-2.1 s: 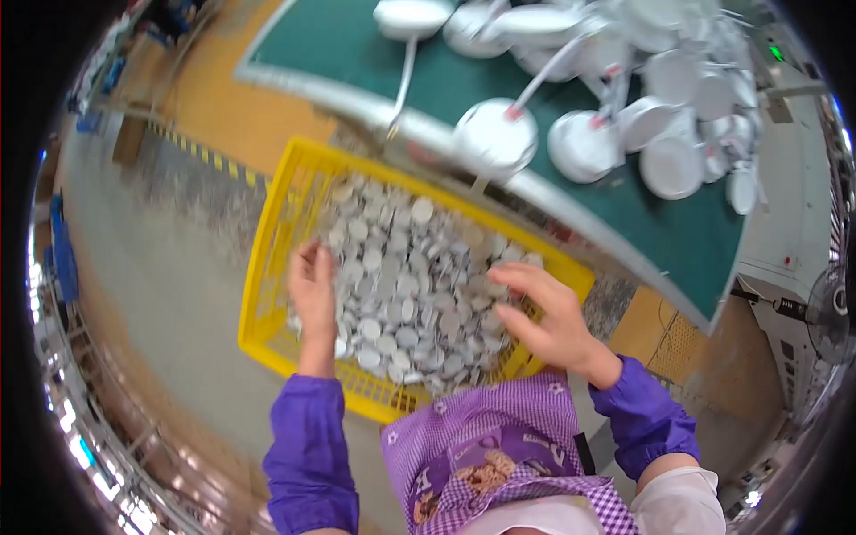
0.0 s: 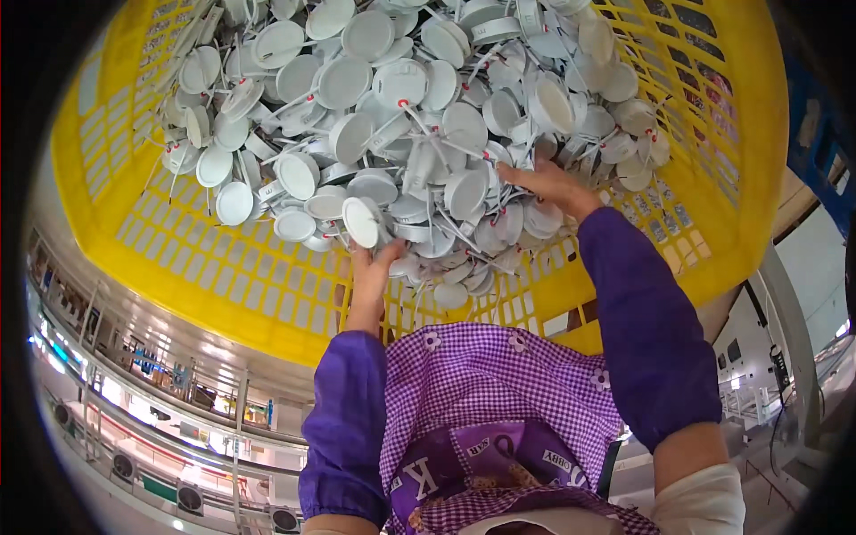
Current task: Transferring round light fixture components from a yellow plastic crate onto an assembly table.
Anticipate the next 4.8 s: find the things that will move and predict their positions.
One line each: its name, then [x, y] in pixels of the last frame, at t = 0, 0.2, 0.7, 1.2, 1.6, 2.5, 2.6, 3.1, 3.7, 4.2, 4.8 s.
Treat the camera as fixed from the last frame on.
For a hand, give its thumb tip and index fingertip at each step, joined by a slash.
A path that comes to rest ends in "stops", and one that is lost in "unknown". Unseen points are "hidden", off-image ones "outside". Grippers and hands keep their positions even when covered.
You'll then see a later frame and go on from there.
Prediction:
left hand: [398, 242]/[369, 224] [390, 219]/[376, 213] [412, 210]/[400, 207] [424, 213]/[423, 209] [444, 262]/[423, 242] unknown
right hand: [506, 166]/[516, 161] [474, 171]/[490, 157] [461, 207]/[487, 156] [442, 198]/[462, 154] [457, 255]/[474, 198] unknown

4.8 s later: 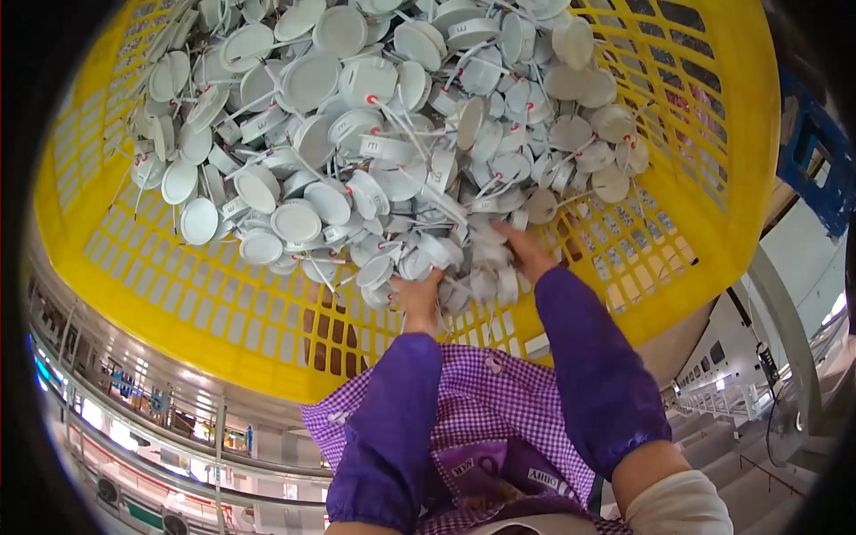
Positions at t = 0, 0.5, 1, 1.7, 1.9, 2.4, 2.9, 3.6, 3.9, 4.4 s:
bunch of white round light fixtures: [457, 261] [413, 275] [435, 279] [457, 311] [449, 386] hidden hidden hidden hidden hidden
left hand: [439, 271]/[392, 268] [419, 287]/[406, 277] [448, 286]/[436, 274] [449, 368]/[427, 342] [455, 486]/[427, 463] unknown
right hand: [493, 220]/[486, 226] [469, 233]/[456, 240] [464, 244]/[451, 253] [479, 312]/[473, 294] [492, 401]/[476, 357] unknown

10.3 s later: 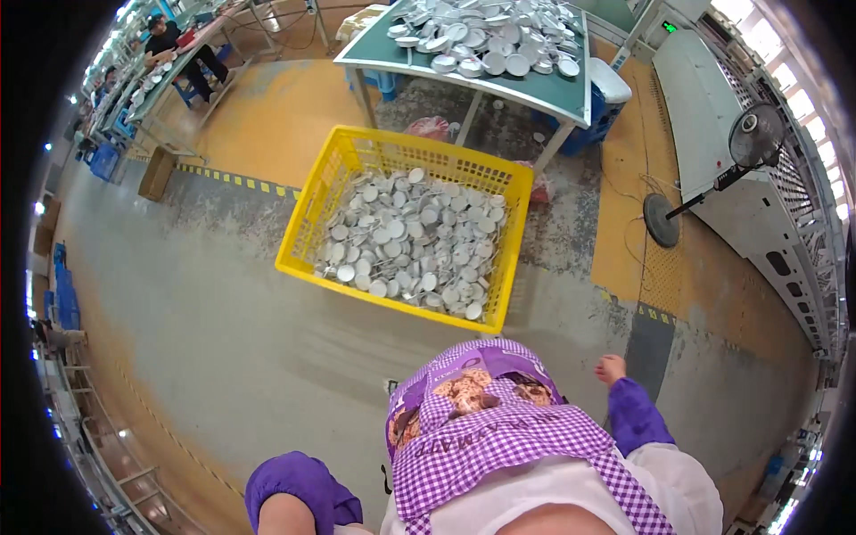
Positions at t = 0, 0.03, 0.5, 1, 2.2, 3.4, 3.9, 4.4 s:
white round light fixture with wire: [380, 137] [380, 137] [380, 137] [380, 137] [380, 137] [383, 136] [420, 137] [456, 140]
white round light fixture with wire: [498, 104] [498, 104] [498, 104] [498, 104] [498, 104] [498, 104] [498, 104] [460, 122]
right hand: [601, 360]/[601, 358] [588, 362]/[588, 359] [425, 348]/[428, 341] [363, 287]/[367, 287] [270, 212]/[275, 216] [371, 124]/[375, 124] [399, 118]/[401, 120] [458, 124]/[460, 129]

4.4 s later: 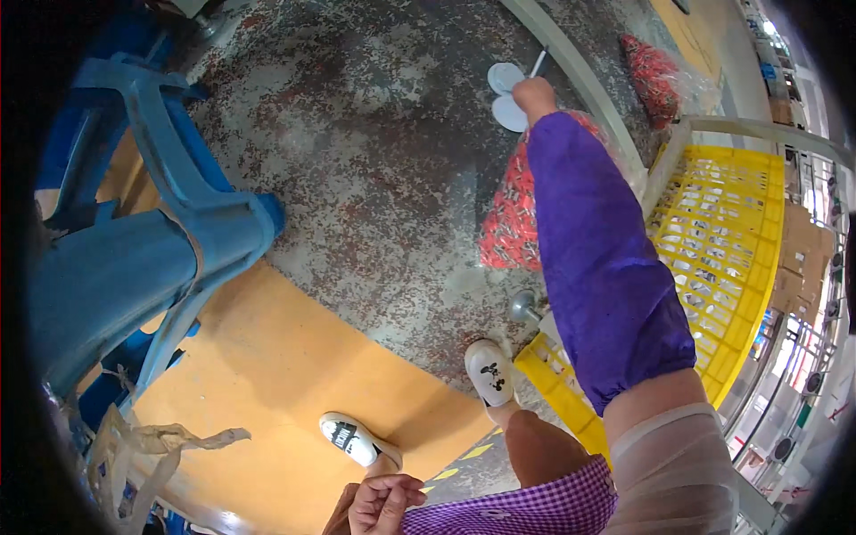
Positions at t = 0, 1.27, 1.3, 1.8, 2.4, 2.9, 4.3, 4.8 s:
white round light fixture with wire: [510, 114] [604, 258] [614, 261] [581, 461] [643, 528] [724, 65] hidden hidden
white round light fixture with wire: [504, 78] [611, 174] [623, 174] [576, 361] [781, 292] [693, 106] hidden hidden
clear plastic bag of red parts: [532, 201] [550, 199] [555, 199] [508, 275] [456, 273] [658, 59] hidden hidden
left hand: [404, 493]/[409, 482] [457, 472]/[465, 468] [458, 470]/[466, 466] [419, 453]/[421, 439] [414, 450]/[355, 406] [437, 457]/[384, 424] outside outside
right hand: [511, 87]/[521, 91] [596, 198]/[609, 172] [600, 200]/[610, 179] [572, 361]/[571, 317] [663, 327]/[655, 293] [706, 103]/[704, 91] unknown

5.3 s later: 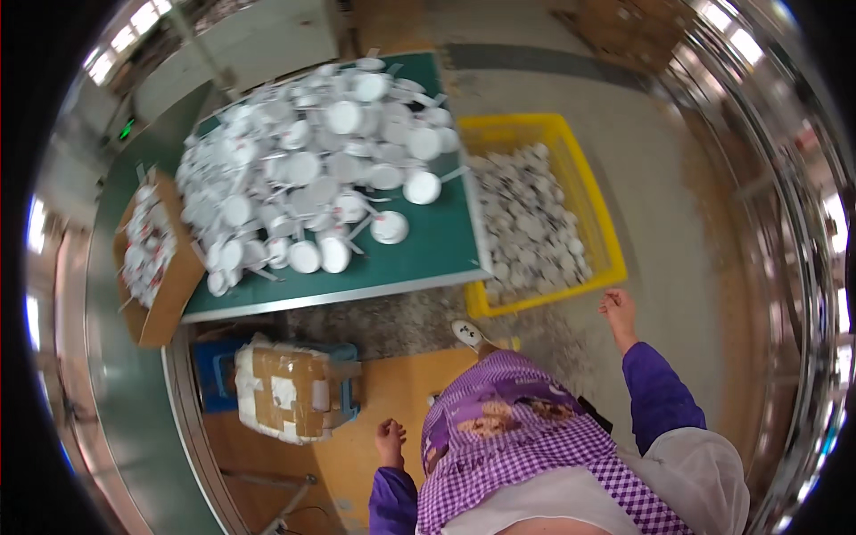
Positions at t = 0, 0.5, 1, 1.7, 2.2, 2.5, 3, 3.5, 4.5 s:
bunch of white round light fixtures: hidden hidden hidden [559, 272] [553, 272] [553, 270] [549, 271] [546, 273] [583, 161]
left hand: [395, 421]/[395, 420] [484, 347]/[476, 346] [530, 286]/[508, 277] [532, 277]/[511, 263] [530, 258]/[529, 265] [536, 260]/[532, 268] [535, 265]/[535, 269] [541, 268]/[540, 267] [570, 159]/[563, 158]
right hand: [606, 297]/[604, 293] [612, 294]/[611, 293] [586, 260]/[590, 272] [579, 248]/[578, 259] [561, 253]/[562, 259] [556, 249]/[556, 254] [551, 252]/[549, 259] [547, 254]/[545, 259] [587, 165]/[580, 158]

